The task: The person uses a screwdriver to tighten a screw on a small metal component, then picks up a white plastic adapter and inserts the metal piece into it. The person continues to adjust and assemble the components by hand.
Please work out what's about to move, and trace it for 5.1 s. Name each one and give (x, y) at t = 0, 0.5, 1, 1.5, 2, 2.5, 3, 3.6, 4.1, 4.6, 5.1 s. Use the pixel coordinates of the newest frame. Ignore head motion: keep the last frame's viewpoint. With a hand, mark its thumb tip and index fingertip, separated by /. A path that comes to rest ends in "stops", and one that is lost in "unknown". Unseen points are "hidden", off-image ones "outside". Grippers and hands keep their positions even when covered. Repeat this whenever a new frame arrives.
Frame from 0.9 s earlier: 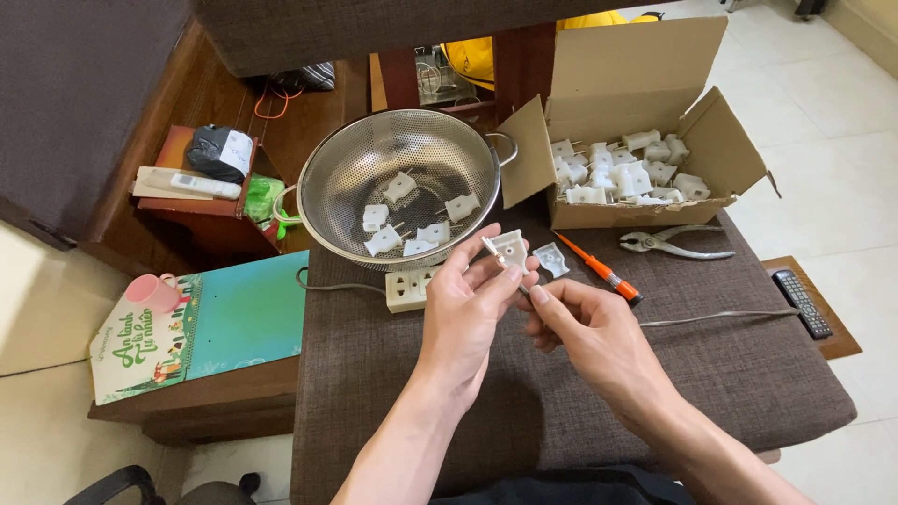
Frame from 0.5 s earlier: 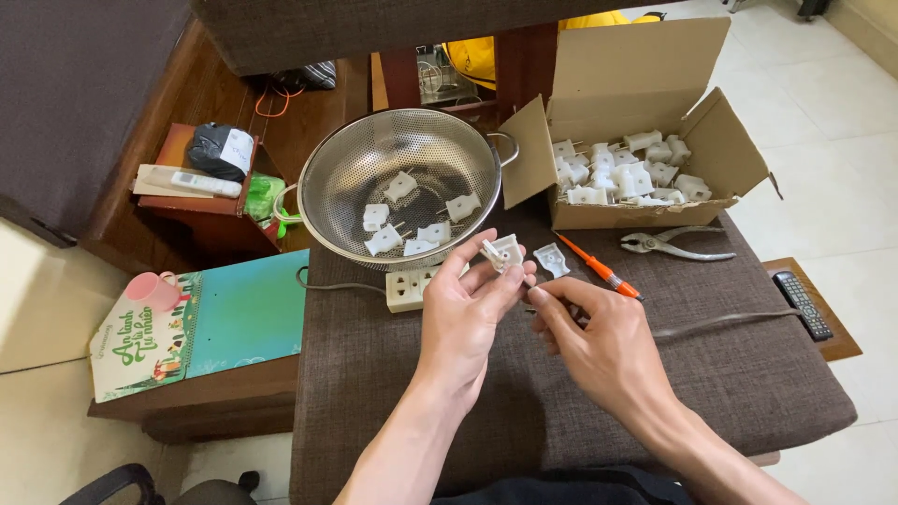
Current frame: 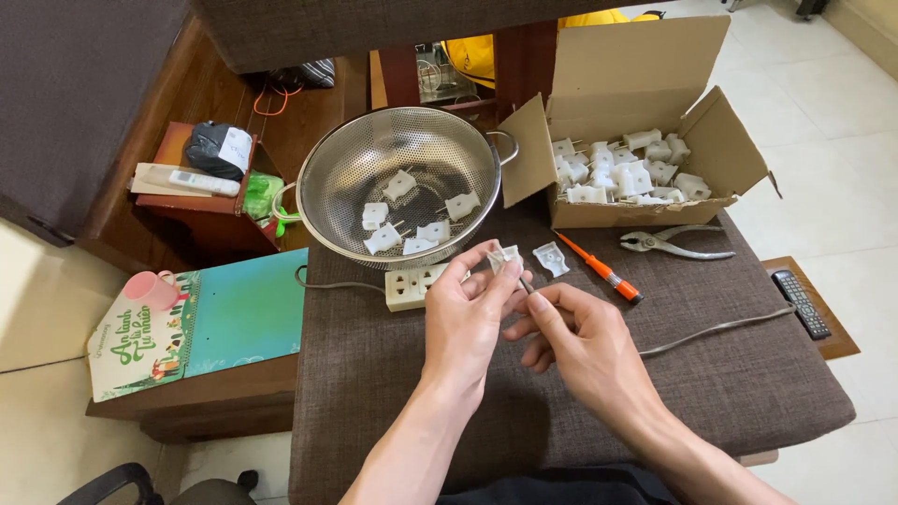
white plastic plug housing: (505, 262) (496, 270) (508, 313) (509, 313) (511, 319) stops
gray power cord with metal prongs: (654, 351) (642, 352) (656, 363) (655, 365) (658, 368) (662, 371) (657, 373) (658, 373) (658, 370) (666, 366) (674, 361)
left hand: (516, 262)/(499, 244) (509, 278)/(496, 252) (519, 325)/(516, 298) (520, 323)/(517, 300) (527, 330)/(521, 310) (524, 323)/(522, 307) (524, 324)/(520, 308) (518, 325)/(520, 308) (521, 321)/(521, 306) stops
right hand: (532, 296)/(514, 321) (517, 312)/(508, 344) (530, 310)/(523, 302) (521, 318)/(524, 317) (521, 318)/(523, 316) (527, 308)/(531, 322) (533, 314)/(523, 302) (525, 312)/(524, 300) (521, 310)/(519, 309) (523, 305)/(515, 307) (525, 304)/(517, 300)

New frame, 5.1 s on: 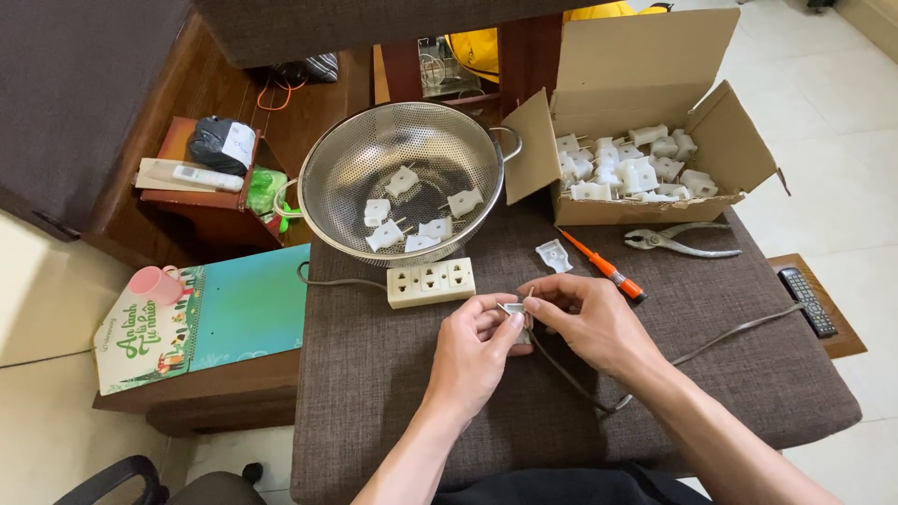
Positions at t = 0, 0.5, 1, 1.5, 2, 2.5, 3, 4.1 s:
gray power cord with metal prongs: (676, 362) (674, 359) (662, 353) (659, 353) (653, 354) stops
left hand: (522, 315)/(521, 302) (520, 310)/(523, 288) (507, 306)/(518, 291) (516, 304)/(519, 292) (517, 303)/(518, 288) (514, 302)/(514, 282) stops
right hand: (526, 303)/(518, 299) (528, 297)/(523, 281) (521, 301)/(520, 295) (521, 299)/(518, 283) (519, 295)/(512, 302) (516, 299)/(514, 298) stops

